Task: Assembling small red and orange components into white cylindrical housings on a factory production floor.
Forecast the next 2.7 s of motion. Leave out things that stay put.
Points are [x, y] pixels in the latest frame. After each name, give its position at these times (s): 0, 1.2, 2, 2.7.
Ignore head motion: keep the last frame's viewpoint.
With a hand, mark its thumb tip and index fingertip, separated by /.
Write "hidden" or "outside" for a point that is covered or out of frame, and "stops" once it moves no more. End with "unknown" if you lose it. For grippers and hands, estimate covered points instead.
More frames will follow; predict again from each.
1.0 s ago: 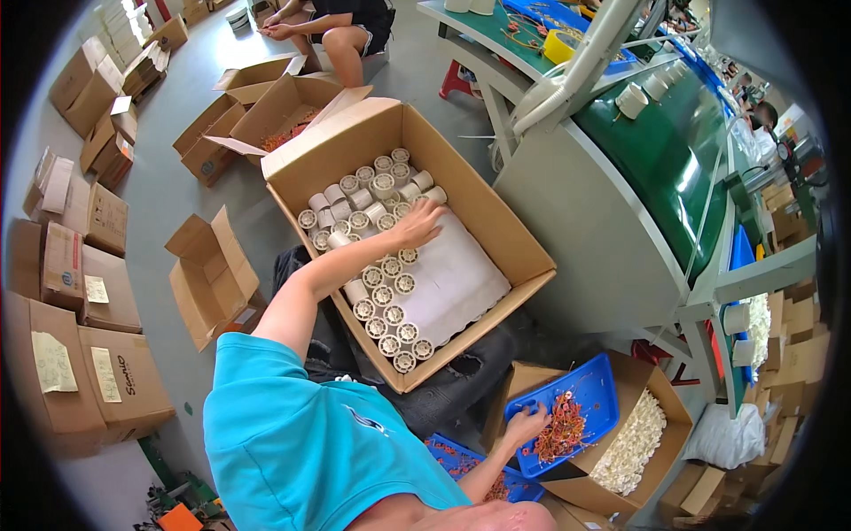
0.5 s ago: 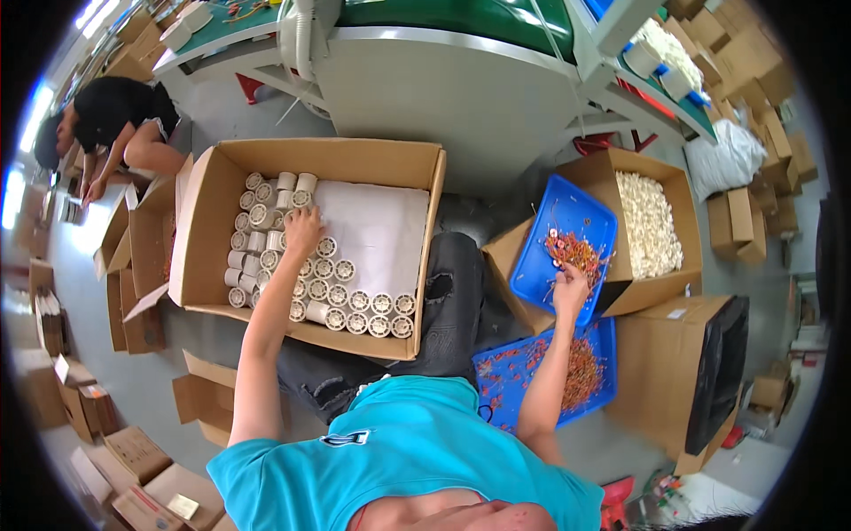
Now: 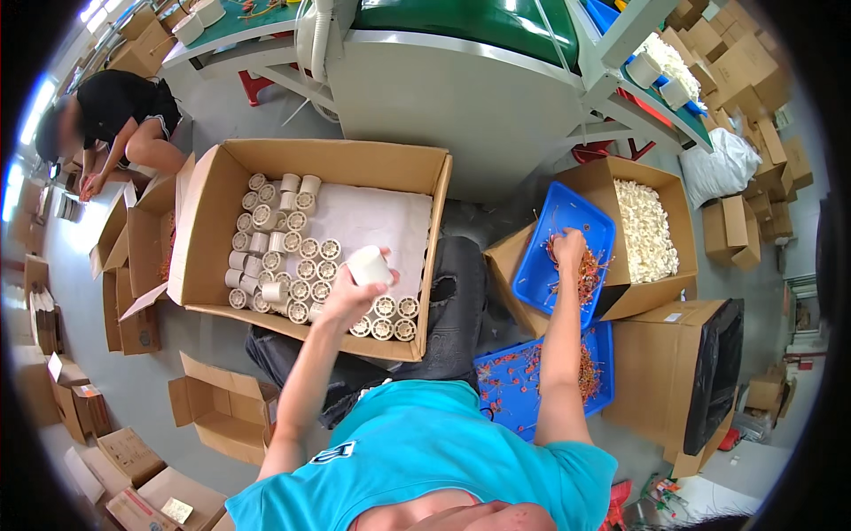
white cylindrical housing: [368, 267] [395, 321] [379, 306] [377, 307]
small red component with wire leads: hidden [555, 268] [425, 290] [403, 304]
left hand: [385, 288]/[382, 251] [414, 348]/[415, 316] [395, 313]/[382, 288] [396, 311]/[380, 287]
right hand: [559, 235]/[563, 232] [560, 270]/[560, 259] [436, 290]/[437, 280] [408, 308]/[406, 295]

